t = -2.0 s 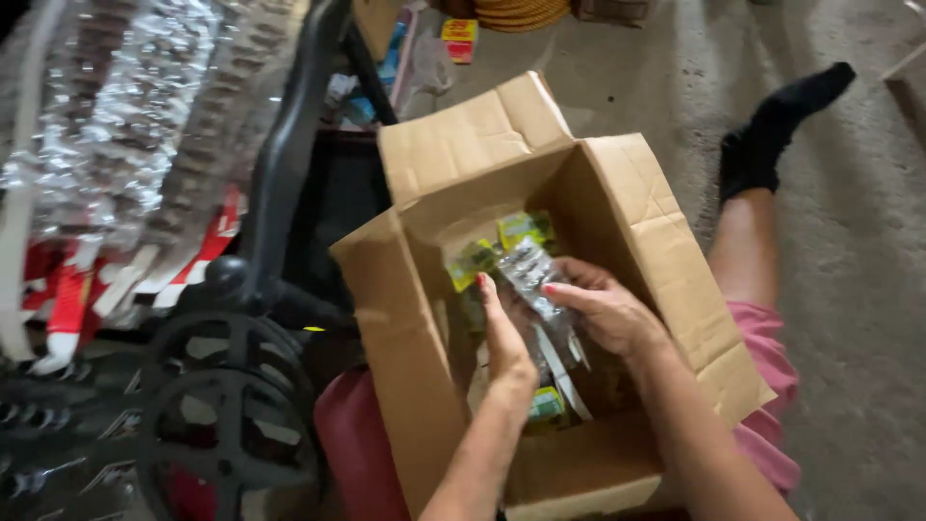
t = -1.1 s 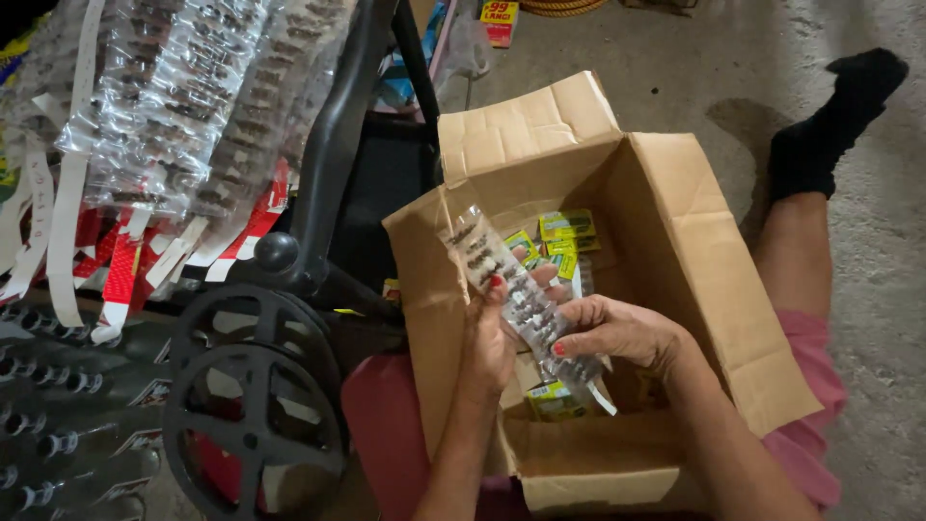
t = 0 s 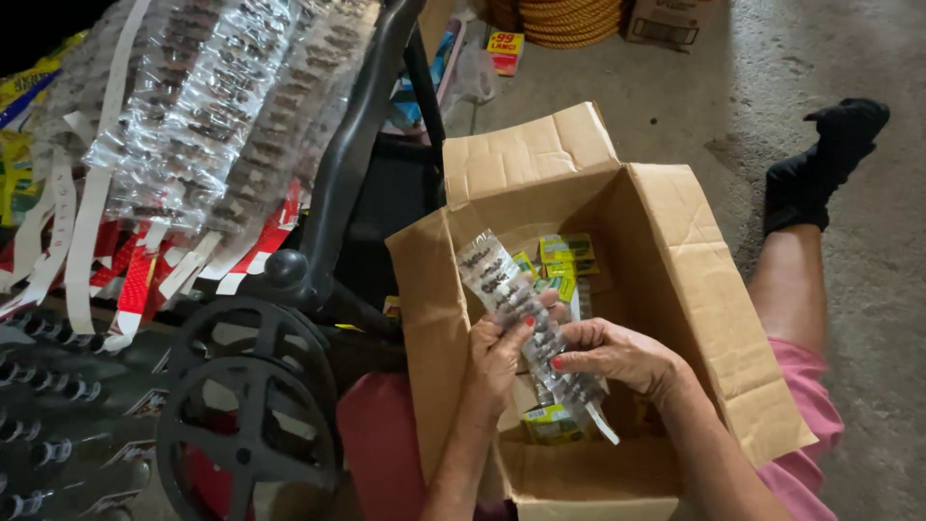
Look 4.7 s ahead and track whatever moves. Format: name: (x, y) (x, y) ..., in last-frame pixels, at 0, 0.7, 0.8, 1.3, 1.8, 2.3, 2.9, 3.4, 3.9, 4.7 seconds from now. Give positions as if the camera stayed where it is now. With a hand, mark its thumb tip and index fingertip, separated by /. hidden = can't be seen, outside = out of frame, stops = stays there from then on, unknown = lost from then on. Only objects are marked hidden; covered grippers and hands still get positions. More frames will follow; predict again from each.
clear strip of spice sachets with short white tab: (527, 321) (527, 311) (523, 309) (515, 309) (516, 302) (514, 305) (524, 302) (426, 131) (294, 102) (293, 94)
left hand: (530, 318)/(529, 278) (523, 321)/(530, 291) (516, 321)/(520, 295) (513, 322)/(501, 293) (529, 325)/(495, 272) (528, 329)/(497, 275) (529, 325)/(504, 282) (394, 223)/(314, 113) (240, 93)/(248, 26) (257, 136)/(262, 113)
right hand: (557, 364)/(544, 360) (557, 351)/(539, 346) (555, 349)/(537, 344) (567, 352)/(548, 337) (578, 360)/(557, 343) (575, 364)/(553, 350) (563, 351)/(547, 342) (472, 276)/(456, 265) (292, 156)/(296, 90) (319, 166)/(288, 109)

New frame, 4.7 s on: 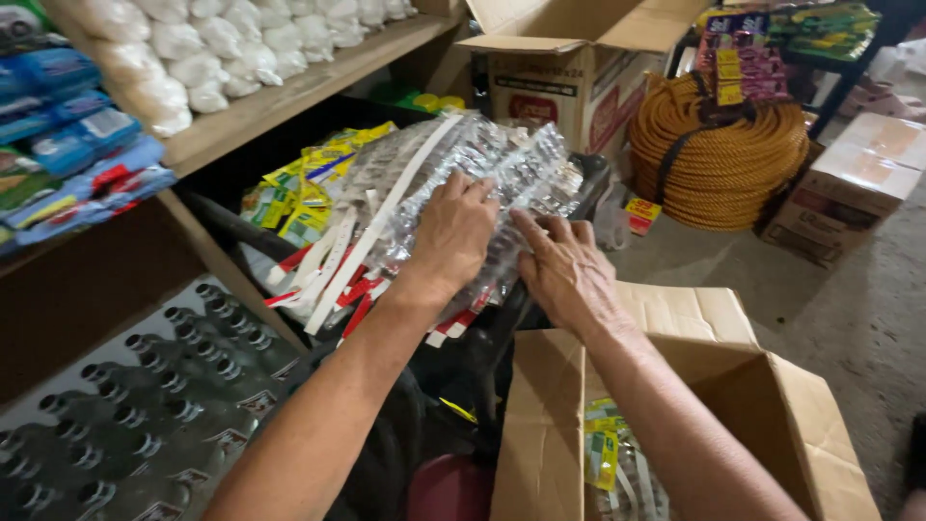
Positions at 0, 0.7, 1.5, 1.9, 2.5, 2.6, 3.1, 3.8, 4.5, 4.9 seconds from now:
clear strip of spice sachets with short white tab: (514, 200) (489, 192) (485, 182) (484, 182) (502, 227) stops
clear strip of spice sachets with long white band: (639, 480) (639, 480) (639, 480) (639, 480) (639, 480) (639, 480) (638, 483) (666, 417) (721, 435) (692, 424)
left hand: (483, 221)/(492, 207) (467, 221)/(482, 211) (472, 242)/(473, 219) (466, 250)/(480, 217) (642, 461)/(655, 430) outside/(647, 503) outside (639, 419)/(654, 403) (603, 430)/(631, 452) (651, 458)/(664, 446)
right hand: (524, 256)/(520, 211) (524, 242)/(503, 197) (509, 236)/(486, 209) (516, 237)/(497, 200) (652, 497)/(679, 513) (634, 520)/outside (653, 506)/(640, 494) (668, 518)/(662, 469) outside/(671, 487) outside/(657, 520)

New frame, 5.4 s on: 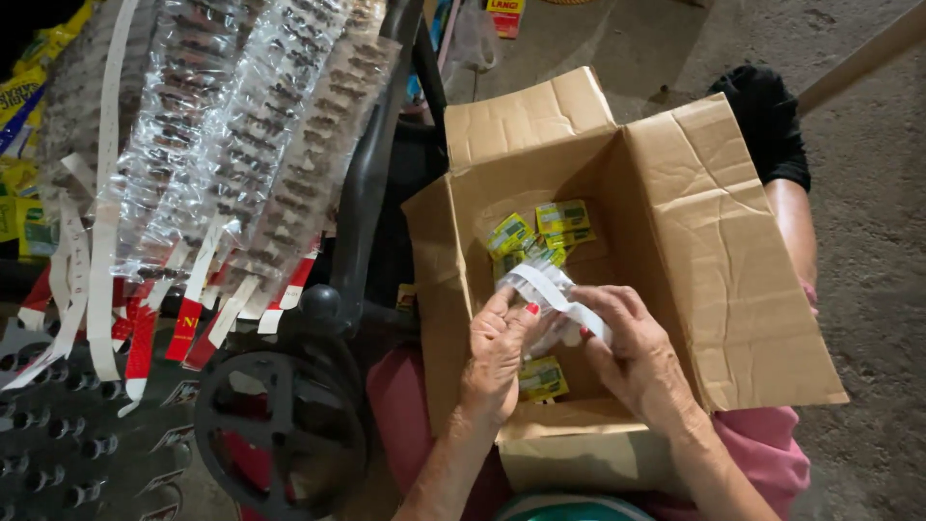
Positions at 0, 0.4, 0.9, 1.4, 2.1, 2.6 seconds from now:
clear strip of spice sachets with long white band: (547, 297) (558, 296) (471, 322) (337, 458) (208, 434) (331, 95)
left hand: (536, 307)/(537, 274) (517, 345)/(564, 363) (560, 318)/(540, 254) (523, 331)/(481, 264) (438, 377)/(370, 250) (346, 324)/(215, 199)
right hand: (586, 338)/(585, 285) (605, 304)/(592, 271) (640, 348)/(632, 299) (574, 263)/(568, 226) (496, 232)/(485, 201) (426, 69)/(421, 2)

